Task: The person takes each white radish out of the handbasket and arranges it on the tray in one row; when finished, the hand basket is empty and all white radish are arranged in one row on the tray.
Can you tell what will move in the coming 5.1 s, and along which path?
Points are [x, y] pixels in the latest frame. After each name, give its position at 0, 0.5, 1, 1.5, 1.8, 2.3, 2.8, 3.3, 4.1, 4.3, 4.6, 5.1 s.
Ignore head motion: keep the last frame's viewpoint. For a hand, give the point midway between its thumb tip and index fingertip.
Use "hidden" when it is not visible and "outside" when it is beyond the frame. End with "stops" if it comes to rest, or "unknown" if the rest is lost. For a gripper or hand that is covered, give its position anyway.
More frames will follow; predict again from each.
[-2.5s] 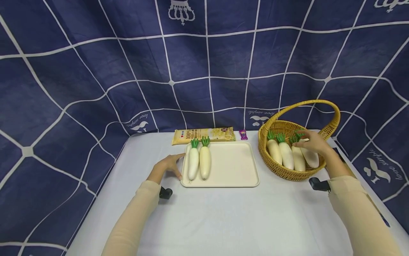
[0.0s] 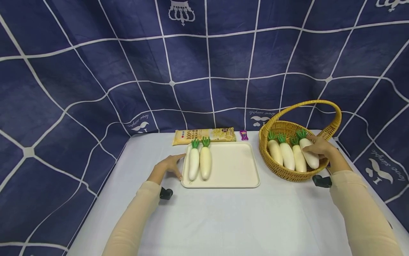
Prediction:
white radish with green leaves: [309, 152] [308, 148] [303, 147] [303, 150] [303, 153] [301, 158] [296, 166] [289, 172] [275, 180] [271, 180] [265, 179] [255, 176]
right hand: [307, 144] [307, 139] [303, 136] [303, 137] [303, 141] [301, 147] [295, 154] [289, 160] [273, 167] [269, 167] [262, 167] [253, 164]

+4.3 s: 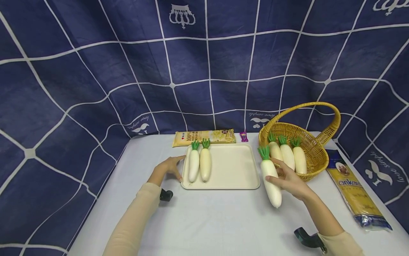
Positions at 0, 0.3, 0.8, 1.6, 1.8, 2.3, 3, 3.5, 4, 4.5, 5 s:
white radish with green leaves: [271, 181] [264, 180] [254, 177] [241, 167] [238, 165] [231, 165] [224, 166] [223, 165] [218, 166] stops
right hand: [269, 169] [262, 168] [252, 165] [239, 157] [235, 156] [229, 155] [222, 157] [220, 157] [216, 158] stops

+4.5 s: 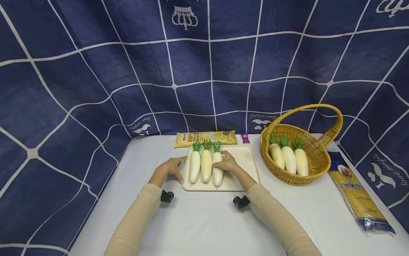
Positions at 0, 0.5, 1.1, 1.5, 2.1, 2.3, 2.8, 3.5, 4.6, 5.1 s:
right hand: [215, 160] [215, 161] [216, 162] [222, 161] [234, 161] [240, 160] [266, 153] [290, 149] [303, 153] [302, 158]

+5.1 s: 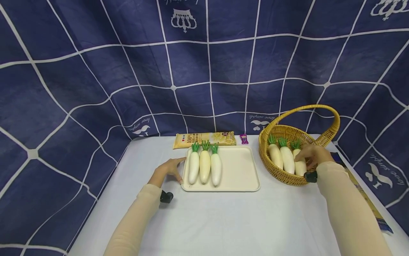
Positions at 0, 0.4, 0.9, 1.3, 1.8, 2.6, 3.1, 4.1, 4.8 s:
cream-white radish with green leaves: [300, 161] [300, 161] [299, 161] [299, 161] [299, 159] [296, 154] [296, 153] [294, 163] [288, 173]
right hand: [300, 158] [298, 162] [299, 160] [298, 158] [298, 156] [297, 148] [299, 145] [300, 156] [292, 165]

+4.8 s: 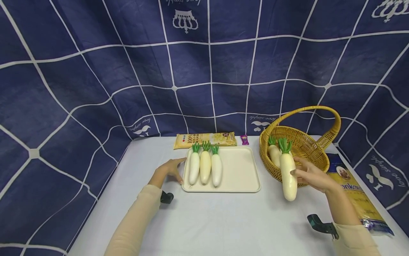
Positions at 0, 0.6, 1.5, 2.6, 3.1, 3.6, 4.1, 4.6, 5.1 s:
cream-white radish with green leaves: [288, 174] [279, 181] [264, 182] [244, 171] [240, 168] [236, 169] [233, 169] stops
right hand: [292, 166] [283, 172] [267, 174] [246, 164] [241, 162] [236, 163] [233, 164] [231, 166] [229, 167]

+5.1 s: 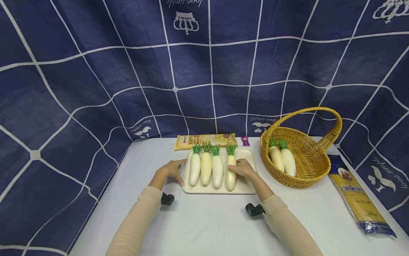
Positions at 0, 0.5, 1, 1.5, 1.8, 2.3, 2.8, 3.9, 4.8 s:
right hand: [230, 169] [229, 169] [229, 170] [234, 170] [241, 168] [264, 154] [281, 152] [290, 152] [286, 159]

